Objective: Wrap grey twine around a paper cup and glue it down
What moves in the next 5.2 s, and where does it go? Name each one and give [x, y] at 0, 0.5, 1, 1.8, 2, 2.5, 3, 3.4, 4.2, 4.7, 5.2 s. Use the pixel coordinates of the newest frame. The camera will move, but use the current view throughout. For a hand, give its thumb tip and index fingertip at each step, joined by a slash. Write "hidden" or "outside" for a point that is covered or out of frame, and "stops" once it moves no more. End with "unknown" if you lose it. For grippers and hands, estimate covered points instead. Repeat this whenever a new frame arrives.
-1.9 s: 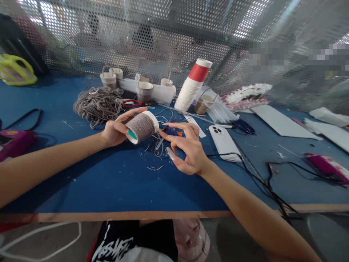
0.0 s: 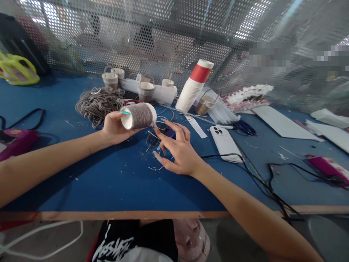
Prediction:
paper cup wrapped in grey twine: [139, 116] [141, 118] [139, 115] [142, 113] [148, 123] [152, 129] [156, 133] [153, 127] [152, 138] [152, 134] [146, 125]
left hand: [127, 115]/[141, 105] [127, 116]/[143, 107] [128, 114]/[141, 105] [129, 115]/[142, 108] [136, 128]/[147, 106] [146, 149]/[151, 112] [147, 145]/[152, 115] [150, 143]/[145, 110] [151, 158]/[153, 123] [150, 155]/[151, 113] [149, 145]/[143, 107]
right hand: [157, 155]/[152, 139] [162, 149]/[165, 145] [160, 154]/[163, 152] [163, 151]/[168, 152] [159, 148]/[177, 122] [153, 156]/[172, 117] [162, 146]/[172, 117] [164, 141]/[172, 127] [156, 155]/[163, 154] [158, 154]/[172, 119] [173, 145]/[176, 116]

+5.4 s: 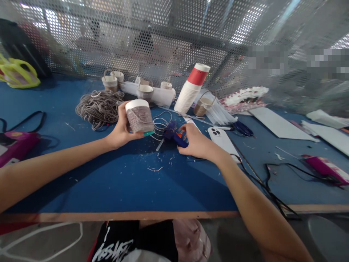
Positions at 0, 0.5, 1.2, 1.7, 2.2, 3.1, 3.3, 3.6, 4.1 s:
paper cup wrapped in grey twine: [140, 116] [145, 127] [155, 146] [142, 122] [122, 87] [153, 123] [155, 126] [151, 130] [152, 131]
blue hot glue gun: [175, 135] [200, 118] [211, 114] [210, 110] [209, 111] [208, 116] [208, 114] [209, 116] [188, 132]
left hand: [144, 136]/[132, 103] [145, 147]/[143, 110] [146, 163]/[156, 134] unknown
right hand: [177, 147]/[179, 132] [197, 124]/[197, 125] [201, 117]/[204, 118] [203, 114]/[204, 124] [198, 115]/[200, 121] [191, 114]/[190, 120] [190, 115]/[190, 117] [190, 117]/[189, 122] [176, 136]/[181, 138]

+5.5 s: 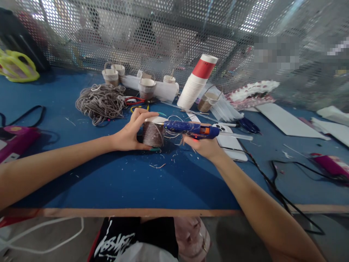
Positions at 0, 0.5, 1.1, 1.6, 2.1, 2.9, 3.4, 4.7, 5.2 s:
paper cup wrapped in grey twine: [154, 132] [154, 131] [152, 130] [152, 130] [152, 128] [150, 126] [150, 125] [148, 123] [147, 122]
blue hot glue gun: [192, 130] [192, 129] [193, 129] [194, 129] [197, 127] [199, 126] stops
left hand: [152, 149]/[158, 115] [152, 145]/[156, 116] [151, 147]/[149, 116] [151, 145]/[148, 116] [151, 145]/[147, 115] [150, 145]/[145, 113] [149, 145]/[142, 111] [146, 144]/[137, 109] [144, 145]/[138, 110]
right hand: [183, 135]/[189, 138] [184, 135]/[189, 138] [183, 136]/[189, 138] [185, 135]/[191, 138] [186, 134]/[194, 137] [188, 132]/[198, 138] [189, 132]/[199, 138] [191, 131]/[200, 135] [190, 131]/[199, 135]

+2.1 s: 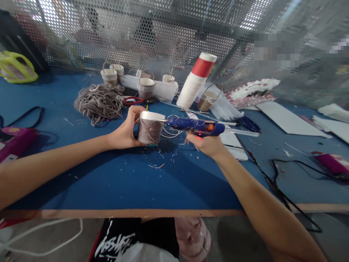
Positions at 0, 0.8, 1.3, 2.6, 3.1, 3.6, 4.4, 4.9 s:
paper cup wrapped in grey twine: [151, 128] [149, 126] [148, 125] [146, 122] [145, 121] [144, 120] [146, 122] [148, 124]
left hand: [150, 145]/[145, 115] [149, 145]/[143, 112] [148, 145]/[141, 111] [145, 144]/[136, 109] [143, 145]/[136, 109] [140, 143]/[136, 109] [142, 146]/[138, 110] [144, 147]/[140, 111]
right hand: [185, 133]/[193, 136] [187, 132]/[197, 138] [188, 131]/[199, 137] [190, 130]/[199, 134] [189, 130]/[198, 134] [189, 130]/[200, 134] [191, 131]/[203, 135] [190, 131]/[203, 135]

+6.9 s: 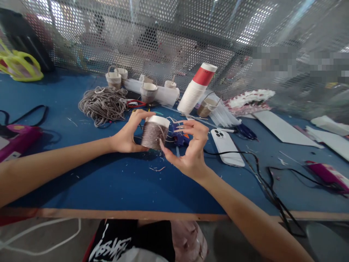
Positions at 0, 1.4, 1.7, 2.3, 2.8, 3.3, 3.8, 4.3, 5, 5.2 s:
paper cup wrapped in grey twine: [155, 132] [155, 142] [156, 142] [155, 140] [155, 140] [153, 133] [152, 133] [151, 129] [146, 127] [147, 128]
left hand: [150, 149]/[154, 115] [147, 158]/[161, 123] [147, 158]/[160, 124] [146, 157]/[159, 122] [143, 156]/[158, 122] [144, 150]/[155, 117] [143, 148]/[155, 117] [139, 141]/[153, 113] [129, 132]/[153, 115] [129, 133]/[153, 116]
right hand: [165, 145]/[180, 131] [179, 141]/[171, 140] [178, 144]/[178, 141] [182, 146]/[178, 146] [185, 151]/[183, 145] [192, 148]/[186, 153] [185, 150]/[176, 149] [191, 148]/[186, 152] [179, 153]/[172, 154] [179, 151]/[174, 151]

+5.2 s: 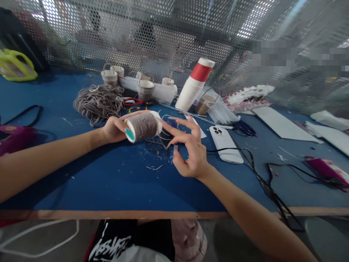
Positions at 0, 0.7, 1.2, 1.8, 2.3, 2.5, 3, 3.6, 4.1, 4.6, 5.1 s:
paper cup wrapped in grey twine: [143, 126] [141, 124] [139, 119] [139, 121] [138, 119] [137, 116] [143, 124] [141, 123] [141, 122] stops
left hand: [125, 131]/[150, 114] [124, 127]/[149, 115] [121, 122]/[145, 109] [121, 122]/[144, 112] [121, 122]/[141, 110] [120, 119]/[138, 107] [126, 123]/[148, 117] [125, 122]/[145, 115] [124, 122]/[143, 113] unknown
right hand: [177, 149]/[171, 149] [177, 149]/[173, 151] [171, 149]/[166, 151] [169, 148]/[163, 146] [176, 152]/[171, 157] [177, 160]/[173, 161] [166, 159]/[170, 136] [165, 159]/[166, 142] [164, 160]/[164, 145] [163, 158]/[162, 144] [161, 159]/[162, 145]

